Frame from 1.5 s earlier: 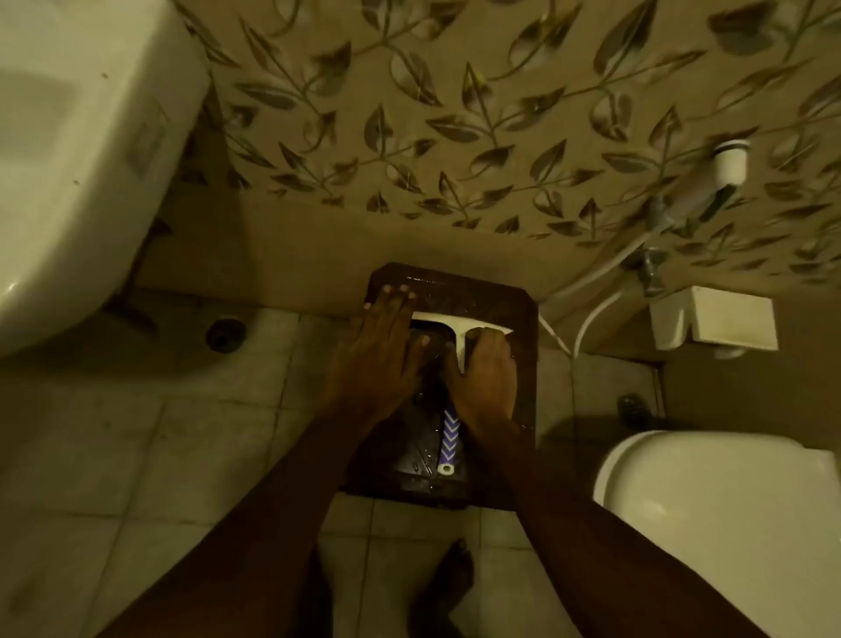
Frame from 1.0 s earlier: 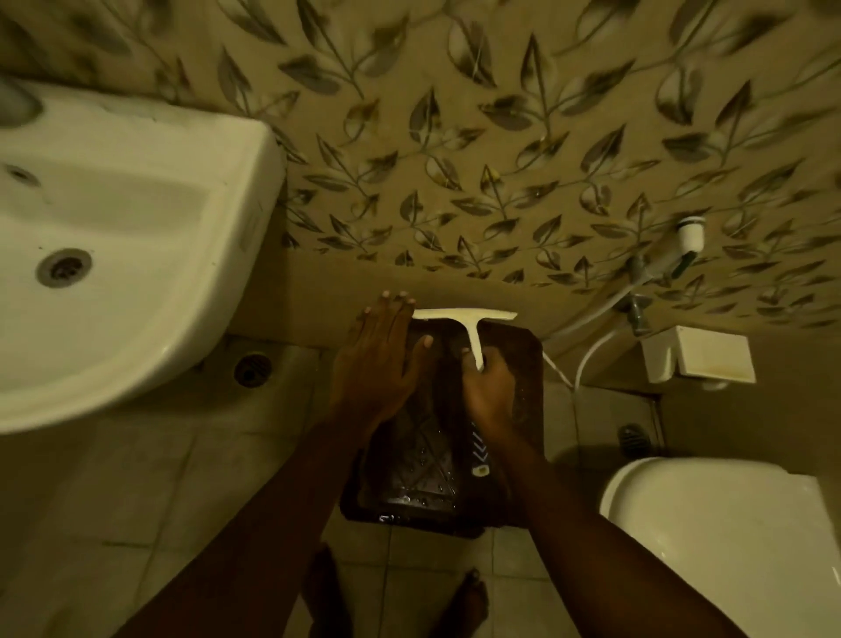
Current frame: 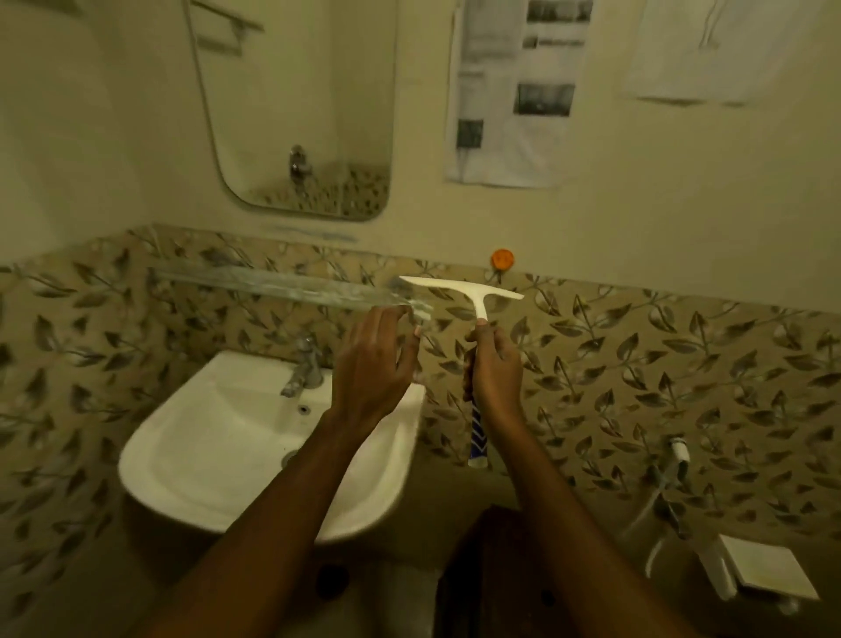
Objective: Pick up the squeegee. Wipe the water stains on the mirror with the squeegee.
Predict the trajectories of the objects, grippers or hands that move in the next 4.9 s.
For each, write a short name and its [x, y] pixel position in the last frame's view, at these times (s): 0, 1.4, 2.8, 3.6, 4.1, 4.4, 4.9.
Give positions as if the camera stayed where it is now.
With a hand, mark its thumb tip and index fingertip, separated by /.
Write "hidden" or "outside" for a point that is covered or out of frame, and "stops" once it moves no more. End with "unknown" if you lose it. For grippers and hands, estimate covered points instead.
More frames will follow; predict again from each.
white squeegee with blue patterned handle: [481, 332] outside outside outside outside [329, 15] outside
left hand: [415, 329]/[406, 313] outside outside/[196, 2] stops
right hand: [483, 322]/[464, 343] outside outside/[314, 4] outside outside [322, 11]/[323, 40] outside

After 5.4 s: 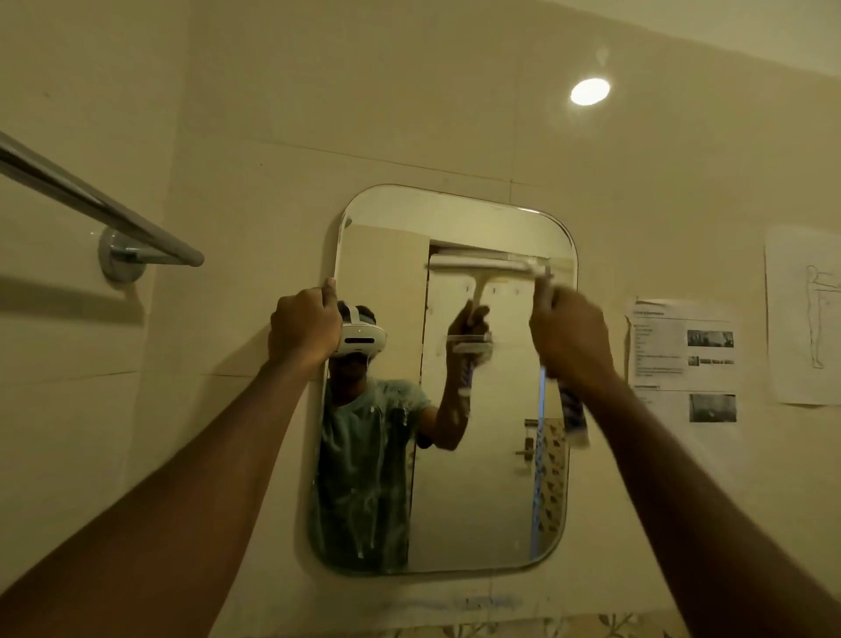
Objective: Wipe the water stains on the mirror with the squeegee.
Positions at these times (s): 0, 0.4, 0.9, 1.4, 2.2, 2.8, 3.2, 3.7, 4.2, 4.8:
white squeegee with blue patterned handle: [551, 304] [522, 354] [496, 306] [472, 250] [428, 303] [534, 289] [551, 324] [535, 415] [551, 421] [554, 423]
left hand: [329, 275]/[324, 308] [328, 273]/[327, 310] [321, 268]/[331, 310] [290, 273]/[326, 315] [285, 268]/[330, 319] [318, 283]/[330, 316] [314, 289]/[327, 320] [317, 297]/[327, 324] [315, 327]/[326, 356] [315, 343]/[324, 369]
right hand: [539, 275]/[528, 317] [513, 336]/[504, 368] [487, 286]/[479, 320] [464, 217]/[454, 255] [414, 288]/[412, 316] [528, 270]/[520, 306] [540, 301]/[531, 340] [525, 407]/[515, 439] [542, 420]/[532, 445] [551, 415]/[538, 448]

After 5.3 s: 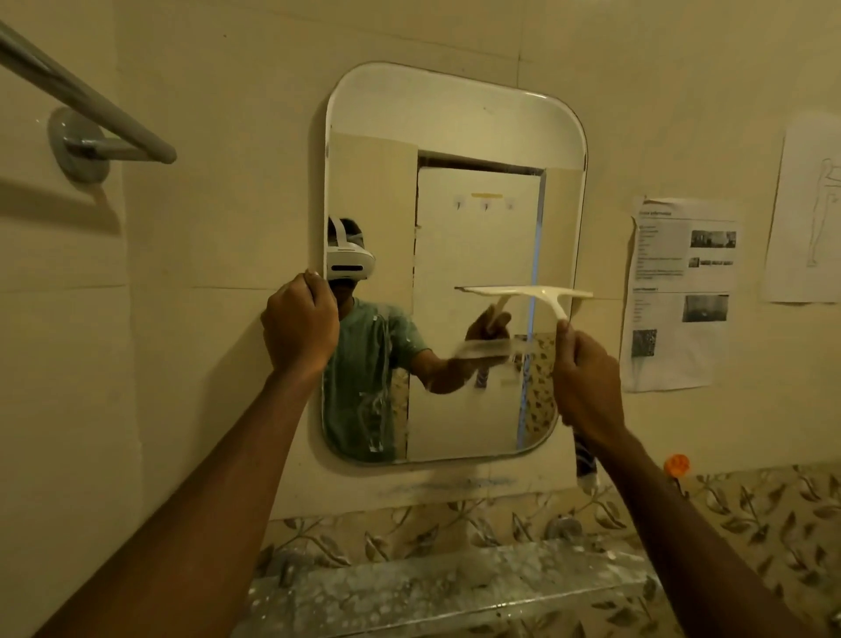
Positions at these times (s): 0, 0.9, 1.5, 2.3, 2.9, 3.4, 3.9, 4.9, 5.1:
white squeegee with blue patterned handle: [568, 337] [548, 450] [554, 446] [532, 361] [500, 371] [505, 226] [500, 354] [487, 484] [496, 432]
left hand: [307, 269]/[318, 293] [308, 284]/[319, 303] [306, 287]/[317, 304] [298, 258]/[321, 298] [303, 239]/[321, 283] [301, 244]/[316, 288] [302, 261]/[317, 300] [306, 280]/[321, 310] [308, 284]/[320, 310]
right hand: [562, 322]/[549, 360] [547, 451]/[534, 478] [549, 446]/[536, 471] [529, 355]/[509, 386] [491, 370]/[477, 393] [499, 201]/[488, 236] [491, 342]/[477, 377] [482, 479]/[468, 512] [490, 426]/[479, 465]

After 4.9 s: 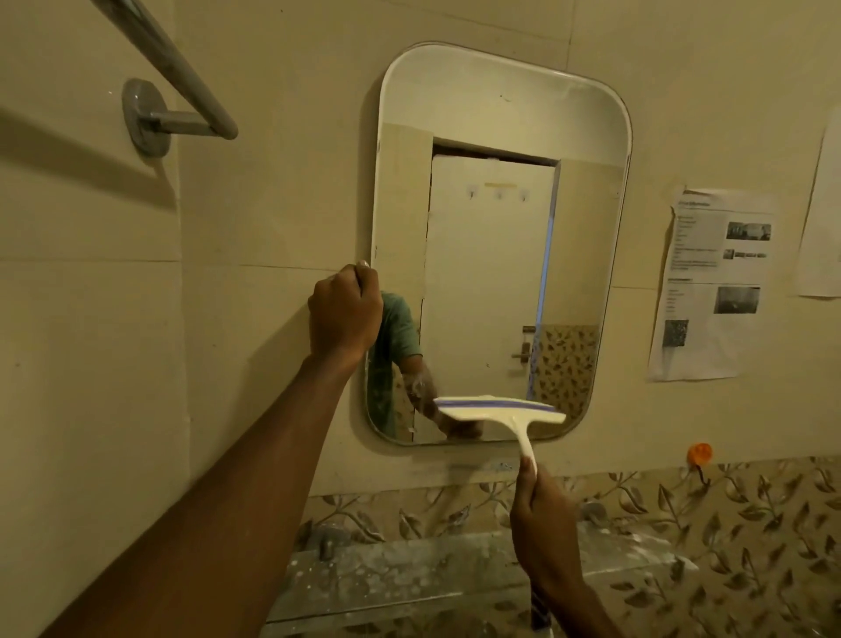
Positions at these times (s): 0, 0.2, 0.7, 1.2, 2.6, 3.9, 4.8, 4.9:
white squeegee with blue patterned handle: [530, 464] [541, 414] [528, 490] [542, 437] [474, 326] [465, 421] [453, 428] [458, 388]
left hand: [356, 260]/[366, 291] [358, 265]/[365, 291] [356, 270]/[365, 296] [353, 265]/[367, 298] [329, 272]/[365, 297] [334, 260]/[363, 298] [347, 274]/[367, 313] [350, 277]/[363, 314]
right hand: [526, 459]/[510, 491] [535, 408]/[522, 445] [525, 489]/[511, 518] [537, 434]/[523, 471] [462, 316]/[452, 341] [455, 418]/[442, 446] [441, 424]/[431, 453] [450, 382]/[440, 413]

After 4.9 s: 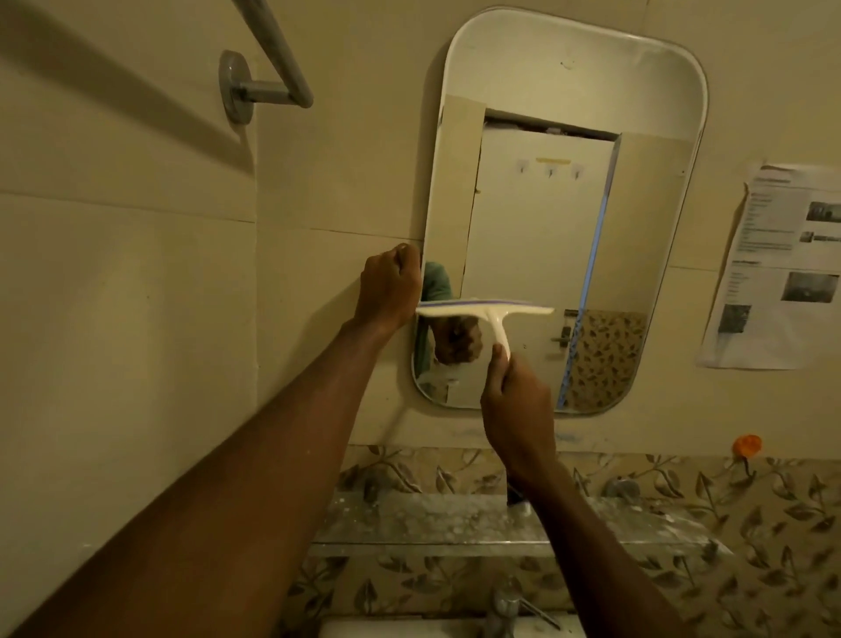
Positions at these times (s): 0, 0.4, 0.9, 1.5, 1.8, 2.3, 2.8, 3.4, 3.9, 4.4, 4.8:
white squeegee with blue patterned handle: [503, 354] [490, 449] [483, 442] [488, 459] [518, 467] [577, 281] [606, 122] [595, 185] [584, 257] [615, 169] [664, 96]
left hand: [406, 244]/[417, 280] [407, 250]/[417, 276] [407, 252]/[417, 276] [409, 251]/[418, 276] [411, 253]/[419, 277] [411, 167]/[422, 210] [425, 111]/[436, 158] [424, 109]/[438, 161] [418, 121]/[432, 165] [424, 113]/[434, 166] [425, 115]/[437, 163]
right hand: [497, 348]/[485, 376] [483, 446]/[473, 467] [474, 442]/[468, 461] [481, 457]/[475, 476] [510, 453]/[503, 479] [574, 265]/[558, 307] [602, 69]/[584, 121] [587, 154]/[572, 207] [573, 235]/[561, 279] [607, 132]/[591, 190] [660, 40]/[640, 96]

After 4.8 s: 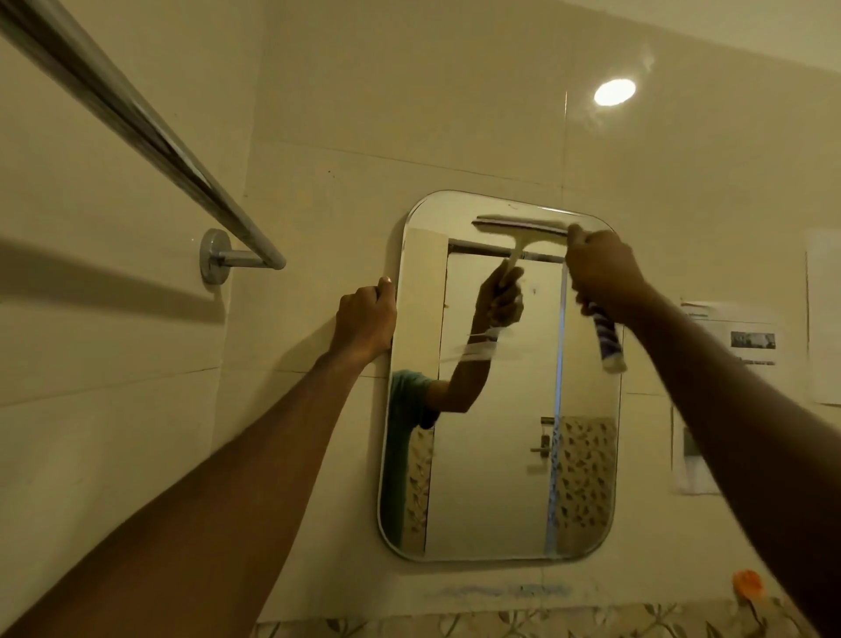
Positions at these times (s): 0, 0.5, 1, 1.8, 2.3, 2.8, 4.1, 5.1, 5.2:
white squeegee with blue patterned handle: [585, 262] [557, 371] [523, 480] [538, 434] [511, 490] [503, 560] outside [520, 386] [546, 439]
left hand: [386, 273]/[399, 312] [388, 276]/[398, 318] [382, 316]/[393, 355] [378, 342]/[390, 381] [376, 359]/[385, 396] [370, 384]/[382, 421] [369, 398]/[381, 440] [386, 300]/[397, 347] [386, 300]/[396, 344]
right hand: [573, 223]/[566, 260] [540, 340]/[538, 385] [513, 461]/[503, 510] [533, 412]/[520, 453] [507, 473]/[491, 517] [495, 545]/[485, 595] outside [509, 381]/[508, 411] [534, 437]/[533, 460]

